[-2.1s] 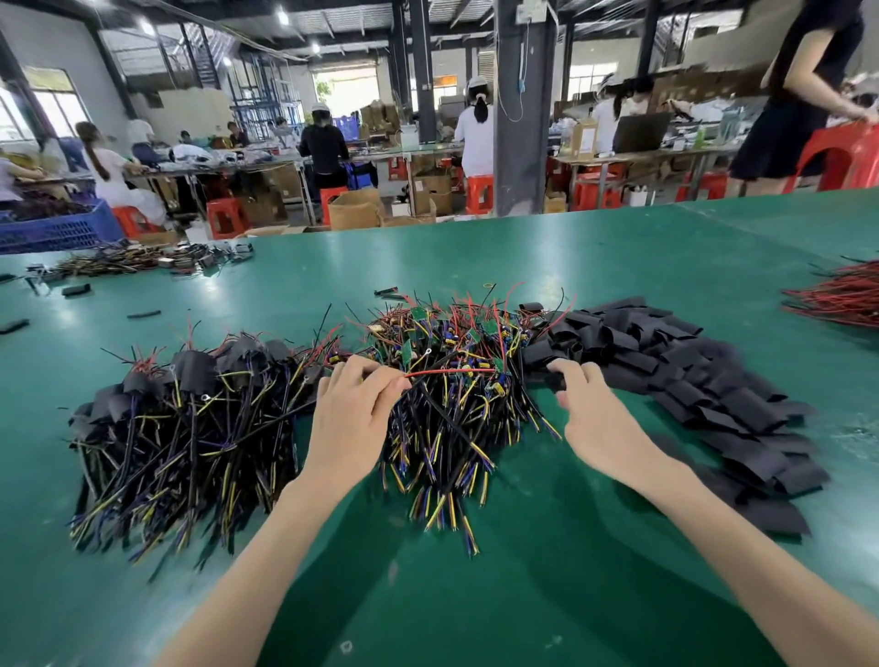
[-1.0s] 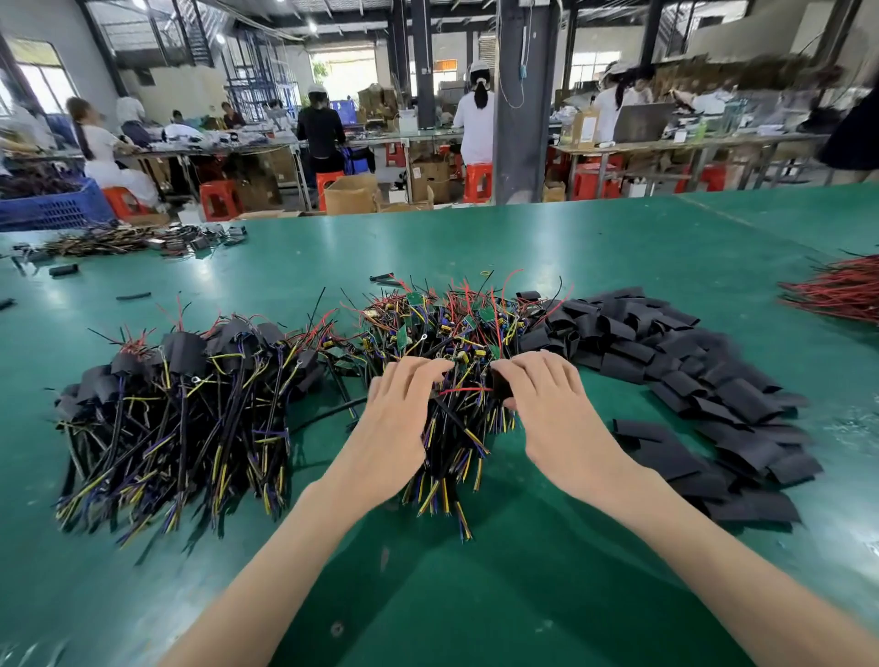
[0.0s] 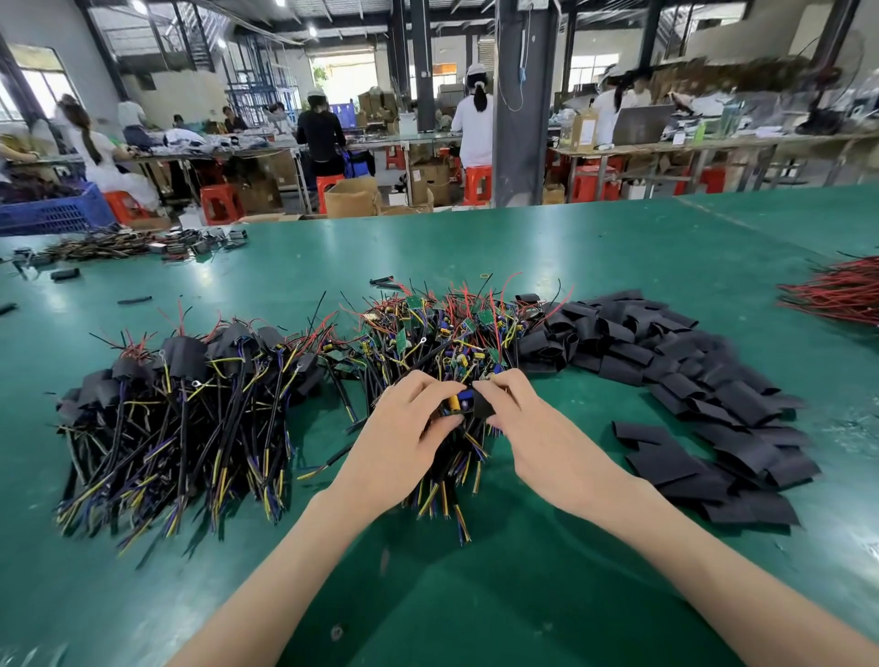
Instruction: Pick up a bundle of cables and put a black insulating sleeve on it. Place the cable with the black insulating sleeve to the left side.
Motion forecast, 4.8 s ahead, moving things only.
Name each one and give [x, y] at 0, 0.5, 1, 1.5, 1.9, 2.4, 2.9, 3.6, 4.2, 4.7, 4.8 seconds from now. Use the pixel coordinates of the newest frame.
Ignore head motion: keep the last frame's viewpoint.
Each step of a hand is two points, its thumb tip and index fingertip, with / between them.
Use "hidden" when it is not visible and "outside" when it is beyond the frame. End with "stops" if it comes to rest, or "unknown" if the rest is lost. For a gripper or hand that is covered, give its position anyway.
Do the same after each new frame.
cable bundle with small circuit board: [446, 403] [446, 408] [454, 415] [456, 417] [450, 424] [395, 378] [201, 391] hidden hidden hidden hidden
black insulating sleeve: [481, 403] [473, 408] [482, 415] [489, 418] [476, 425] [423, 359] [173, 355] [214, 347] stops
cable bundle with small circuit board: hidden hidden hidden hidden hidden hidden hidden [321, 363] [377, 302] [445, 369] [448, 367]
black insulating sleeve: [641, 435] [641, 435] [641, 435] [641, 435] [641, 435] [641, 435] hidden hidden hidden [563, 395] [564, 397]
left hand: [458, 413]/[463, 387] [455, 419]/[465, 375] [469, 433]/[469, 376] [458, 417]/[460, 413] [461, 422]/[462, 419] [401, 369]/[403, 363] [245, 348]/[247, 335] [319, 365]/[323, 359] [362, 342]/[388, 310] [452, 368]/[439, 359] [462, 366]/[447, 363]
right hand: [512, 432]/[470, 386] [509, 426]/[463, 383] [491, 425]/[469, 390] [486, 427]/[467, 399] [482, 438]/[454, 400] [485, 417]/[481, 348] [568, 430]/[586, 402] [582, 443]/[565, 405] [580, 423]/[589, 423] [575, 412]/[579, 401] [573, 410]/[577, 404]

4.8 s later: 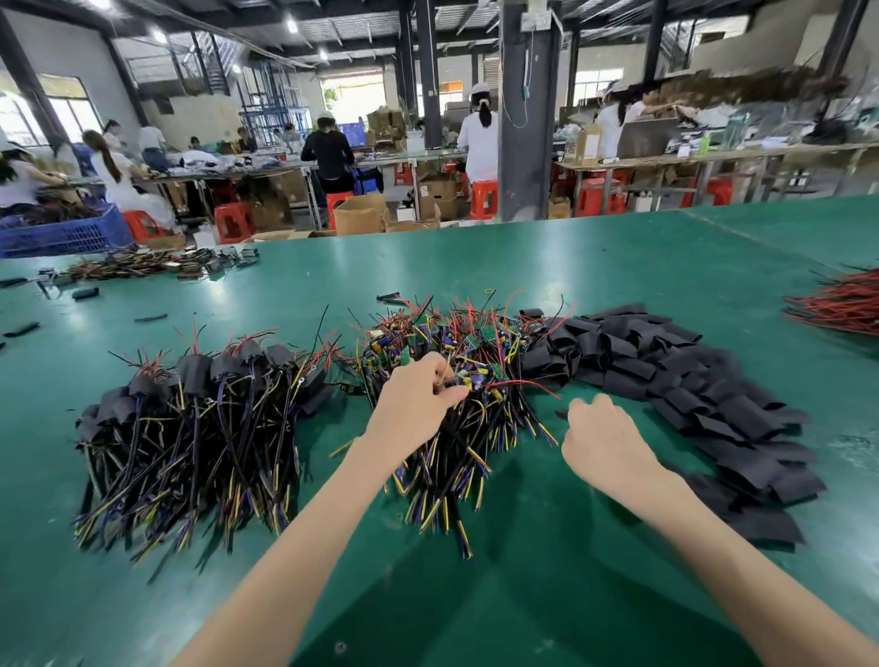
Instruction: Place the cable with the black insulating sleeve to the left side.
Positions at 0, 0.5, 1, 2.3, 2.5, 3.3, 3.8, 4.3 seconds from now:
cable bundle with small circuit board: [450, 384] [390, 365] [394, 372] [399, 373] [399, 373] [451, 410] [449, 418] [268, 345]
black insulating sleeve: [563, 414] [551, 405] [553, 393] [551, 391] [548, 388] [501, 413] [492, 424] [295, 309]
left hand: [465, 383]/[450, 380] [415, 354]/[403, 358] [416, 367]/[414, 371] [421, 382]/[420, 370] [421, 378]/[416, 372] [465, 402]/[469, 408] [470, 418]/[468, 413] [275, 333]/[266, 304]
right hand: [575, 426]/[579, 419] [543, 420]/[551, 398] [534, 411]/[539, 384] [532, 408]/[541, 382] [534, 414]/[537, 374] [498, 433]/[487, 392] [486, 443]/[474, 402] [541, 410]/[555, 354]

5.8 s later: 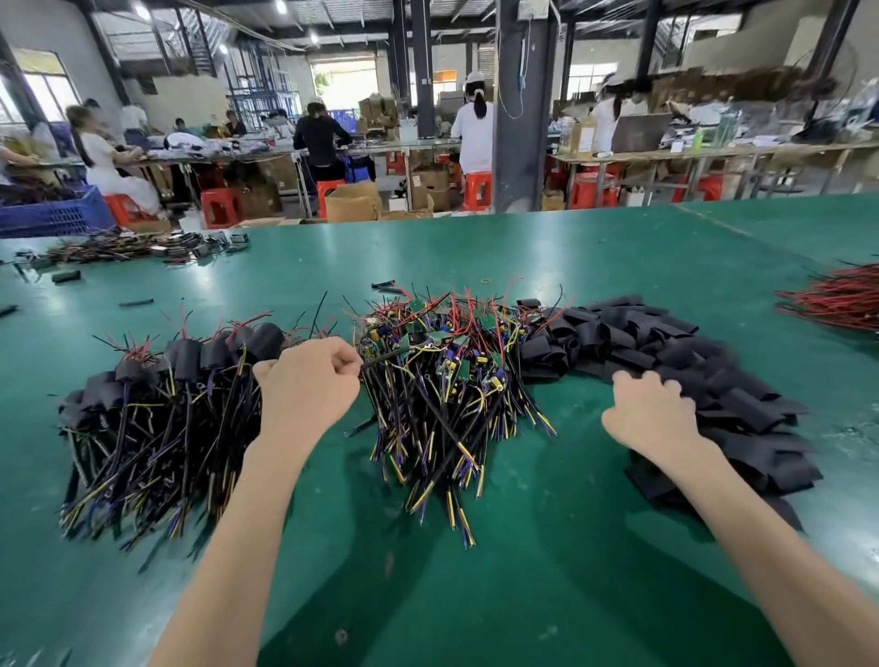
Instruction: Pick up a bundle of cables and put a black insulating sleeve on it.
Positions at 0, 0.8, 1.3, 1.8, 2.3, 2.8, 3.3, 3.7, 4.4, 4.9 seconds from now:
cable bundle with small circuit board: [374, 360] [440, 344] [452, 284] [401, 357] [400, 375] [407, 407] [444, 430] [439, 433] [421, 400] [435, 417]
black insulating sleeve: hidden hidden hidden [563, 375] [554, 363] [496, 433] [510, 429] [529, 430] [521, 399] [516, 407]
left hand: [347, 359]/[359, 362] [460, 335]/[432, 340] [458, 279]/[461, 265] [413, 362]/[424, 348] [418, 374]/[417, 380] [444, 395]/[441, 404] [463, 448]/[499, 405] [486, 414]/[492, 420] [449, 382]/[452, 385] [467, 401]/[475, 400]
right hand: [616, 408]/[624, 385] [621, 406]/[631, 385] [607, 382]/[607, 388] [545, 387]/[549, 356] [543, 378]/[536, 360] [494, 453]/[477, 431] [507, 440]/[497, 437] [523, 434]/[499, 428] [509, 419]/[500, 393] [496, 424]/[483, 390]

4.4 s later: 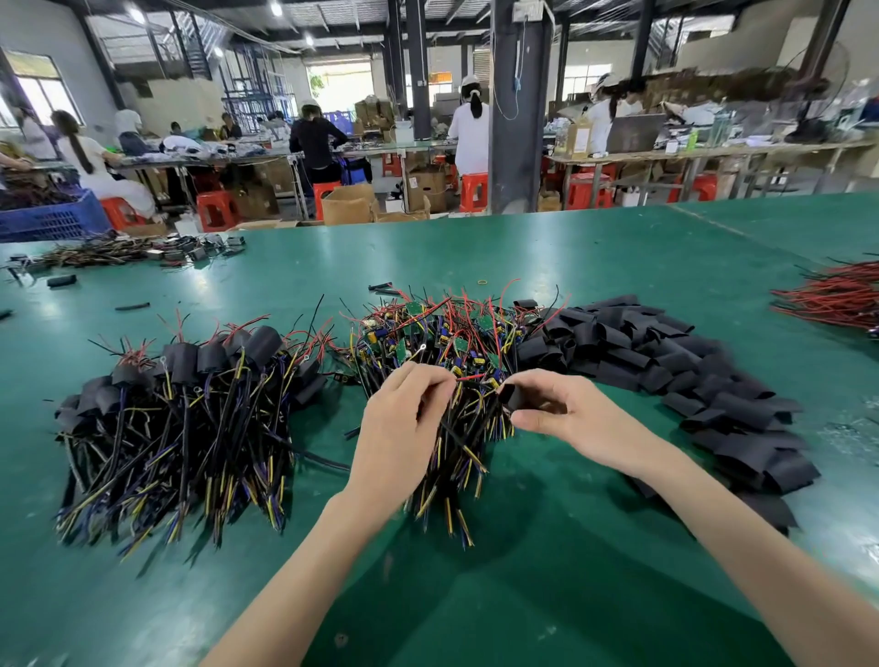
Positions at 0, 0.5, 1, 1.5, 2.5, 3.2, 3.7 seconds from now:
cable bundle with small circuit board: [419, 402] [433, 418] [448, 425] [452, 397] [458, 420] [393, 368] [249, 381]
black insulating sleeve: [519, 399] [514, 407] [523, 416] [573, 373] [514, 417] [436, 351] [259, 334]
left hand: [447, 383]/[449, 385] [465, 402]/[473, 401] [491, 429]/[489, 390] [448, 403]/[445, 404] [466, 415]/[456, 423] [405, 364]/[404, 358] [271, 396]/[265, 358]
right hand: [507, 419]/[498, 394] [494, 425]/[481, 390] [503, 415]/[496, 415] [553, 374]/[548, 373] [494, 437]/[484, 395] [480, 424]/[478, 357] [488, 421]/[481, 368]

